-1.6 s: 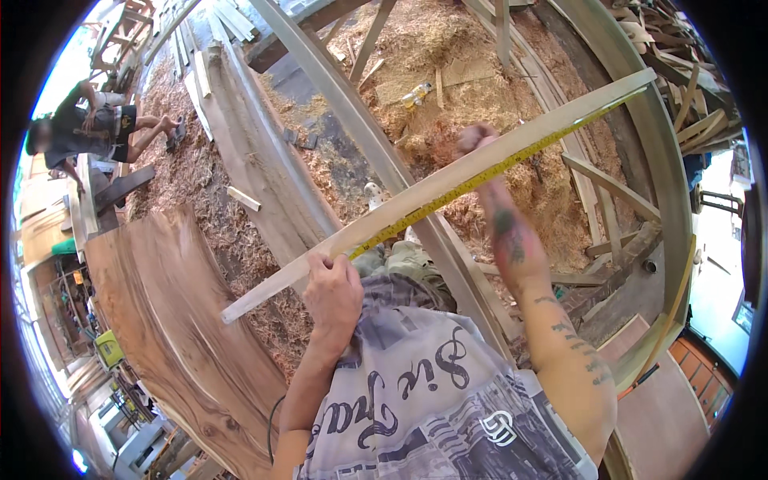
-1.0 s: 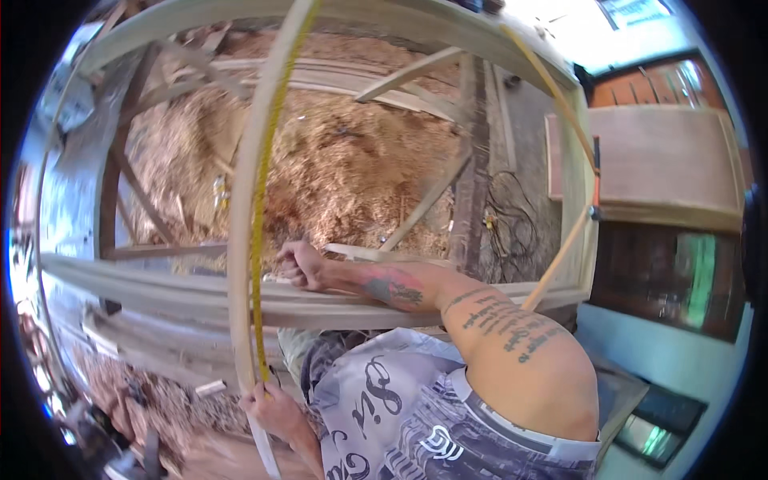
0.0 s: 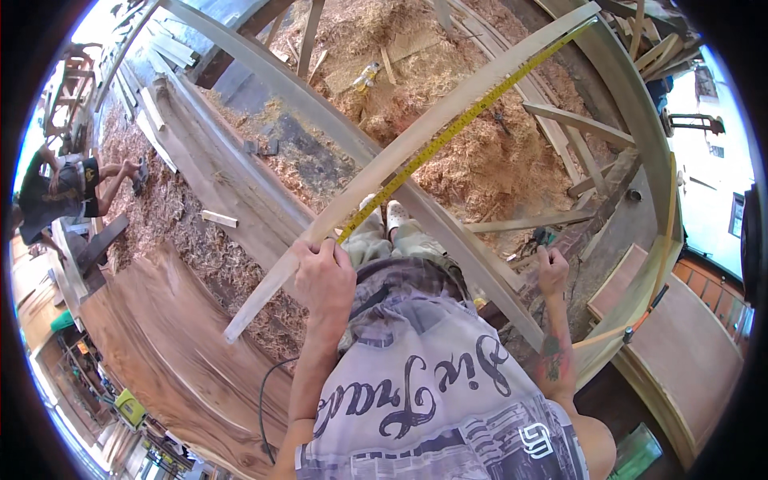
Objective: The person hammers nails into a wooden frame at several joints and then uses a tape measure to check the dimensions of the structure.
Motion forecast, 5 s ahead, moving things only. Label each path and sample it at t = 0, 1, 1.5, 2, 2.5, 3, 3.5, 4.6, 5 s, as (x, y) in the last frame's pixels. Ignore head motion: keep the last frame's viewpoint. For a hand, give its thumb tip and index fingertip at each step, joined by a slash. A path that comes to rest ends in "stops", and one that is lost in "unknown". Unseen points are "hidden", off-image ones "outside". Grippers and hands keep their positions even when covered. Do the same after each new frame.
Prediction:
claw hammer with orange and dark handle: (646, 314) (646, 314) (658, 306) (686, 330) (608, 288) (576, 277) (573, 278) (521, 132) (503, 102)
yellow tape measure: (456, 127) (448, 75) (444, 74) (439, 89) (453, 124) (450, 132) (449, 127) (456, 123) (444, 126)
long thin pale wooden strip: (406, 144) (413, 79) (410, 79) (403, 92) (407, 125) (392, 148) (397, 140) (392, 146) (368, 172)
left hand: (338, 249)/(334, 250) (307, 248)/(300, 244) (313, 252)/(306, 248) (318, 250)/(309, 248) (332, 251)/(326, 255) (341, 250)/(335, 254) (336, 247)/(329, 248) (335, 246)/(330, 248) (347, 248)/(342, 246)
right hand: (543, 246)/(548, 263) (636, 320)/(640, 326) (640, 310)/(647, 304) (672, 325)/(681, 316) (595, 257)/(594, 247) (578, 257)/(572, 260) (563, 271)/(563, 276) (503, 105)/(494, 100) (509, 100)/(497, 97)

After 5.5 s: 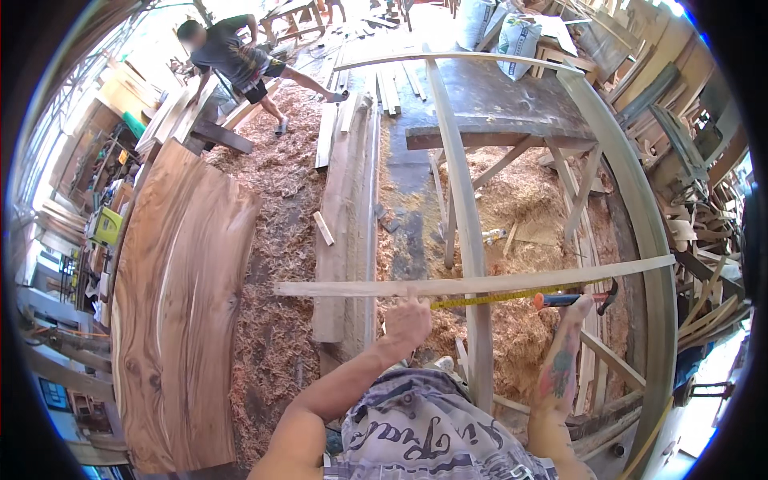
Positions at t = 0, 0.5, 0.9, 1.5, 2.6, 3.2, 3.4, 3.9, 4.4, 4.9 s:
claw hammer with orange and dark handle: (577, 299) (557, 290) (563, 299) (567, 302) (576, 303) (574, 302) (575, 302) (574, 302) (576, 304) (567, 309)
yellow tape measure: (534, 292) (538, 285) (556, 288) (558, 291) (545, 291) (543, 289) (546, 289) (542, 290) (543, 293) (543, 299)
long thin pale wooden strip: (480, 284) (523, 276) (535, 278) (532, 276) (499, 282) (501, 282) (504, 282) (501, 283) (502, 284) (515, 289)
right hand: (583, 295)/(575, 289) (571, 285)/(565, 286) (569, 285)/(565, 283) (579, 288)/(574, 287) (588, 285)/(584, 281) (587, 284)/(583, 280) (587, 284)/(583, 280) (586, 284)/(581, 279) (589, 286)/(584, 284) (582, 296)/(576, 292)

